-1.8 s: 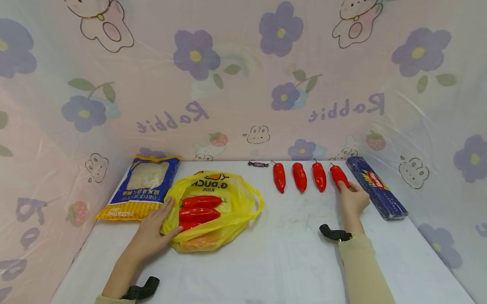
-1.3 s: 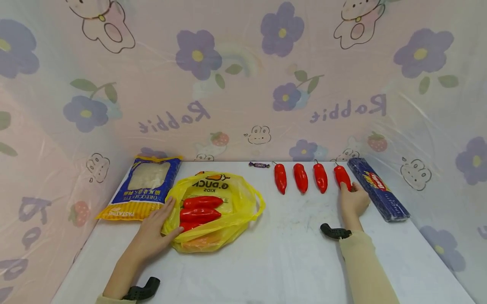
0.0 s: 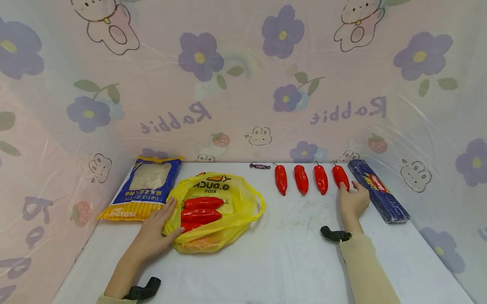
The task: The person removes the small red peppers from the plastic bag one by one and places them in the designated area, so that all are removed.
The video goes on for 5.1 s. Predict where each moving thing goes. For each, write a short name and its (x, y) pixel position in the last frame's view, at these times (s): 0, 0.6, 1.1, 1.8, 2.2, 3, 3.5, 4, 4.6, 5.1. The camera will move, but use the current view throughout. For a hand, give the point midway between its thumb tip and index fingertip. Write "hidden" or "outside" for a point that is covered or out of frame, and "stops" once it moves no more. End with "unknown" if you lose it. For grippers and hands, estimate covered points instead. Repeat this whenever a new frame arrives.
small red pepper: (203, 203) (203, 203) (203, 203) (203, 203) (203, 203) (202, 203) (202, 204) (207, 199) (218, 191) (229, 185)
right hand: (354, 181) (337, 171) (273, 172) (209, 190) (206, 199) (211, 203) (211, 204) (214, 197) (227, 191) (238, 185)

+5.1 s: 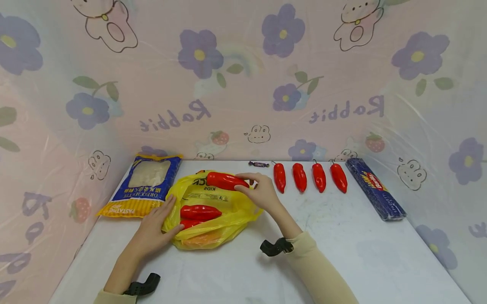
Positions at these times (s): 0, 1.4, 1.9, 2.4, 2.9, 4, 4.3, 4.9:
small red pepper: (228, 182) (305, 197) (307, 204) (309, 207) (299, 208) stops
right hand: (237, 182) (316, 201) (319, 209) (320, 212) (308, 216) (303, 208) stops

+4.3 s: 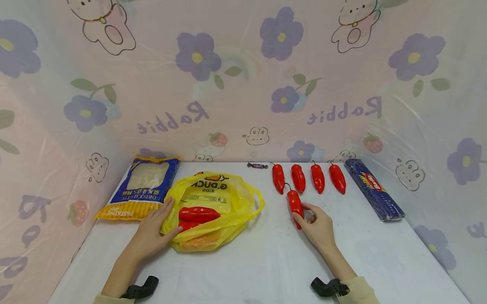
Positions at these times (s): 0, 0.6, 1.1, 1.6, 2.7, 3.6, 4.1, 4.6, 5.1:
right hand: (300, 211) (302, 210) (304, 203) (281, 188) (202, 202) (205, 215) stops

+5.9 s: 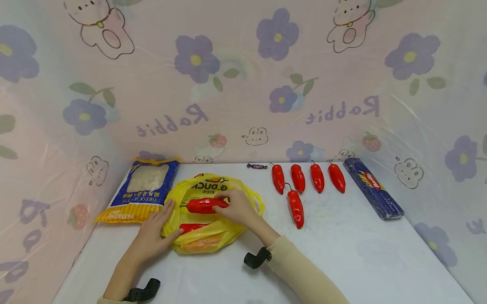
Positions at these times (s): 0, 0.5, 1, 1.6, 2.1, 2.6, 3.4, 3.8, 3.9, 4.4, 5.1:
small red pepper: (207, 205) (221, 197) (248, 189) (295, 185) (321, 196) (323, 202) (319, 207) (316, 206) stops
right hand: (214, 205) (230, 197) (257, 190) (305, 189) (333, 202) (335, 210) (328, 215) (326, 210) (324, 207) (319, 209) (317, 211)

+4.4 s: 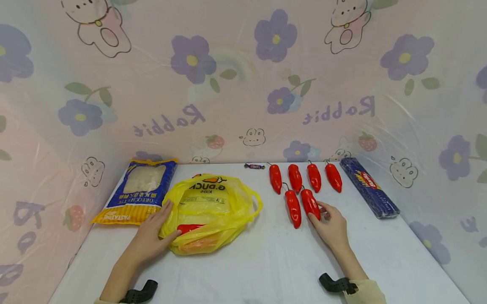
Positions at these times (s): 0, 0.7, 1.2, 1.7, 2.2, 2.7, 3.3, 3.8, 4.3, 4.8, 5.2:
small red pepper: (193, 228) (193, 228) (193, 228) (193, 228) (193, 228) (193, 228) (197, 231) (198, 229) (200, 226) (202, 222) (206, 218)
right hand: (316, 209) (314, 210) (315, 205) (276, 195) (219, 196) (203, 211) (204, 229) (206, 230) (207, 228) (210, 221) (215, 217)

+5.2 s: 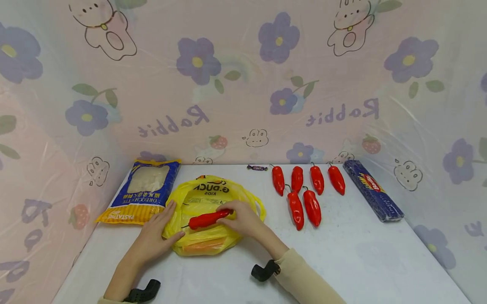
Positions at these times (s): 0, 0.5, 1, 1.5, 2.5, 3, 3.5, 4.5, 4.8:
small red pepper: (209, 219) (220, 207) (238, 195) (268, 190) (341, 199) (348, 207) (343, 211) (336, 207) (335, 206)
right hand: (217, 218) (230, 208) (249, 196) (279, 194) (352, 205) (360, 214) (355, 220) (345, 214) (344, 213)

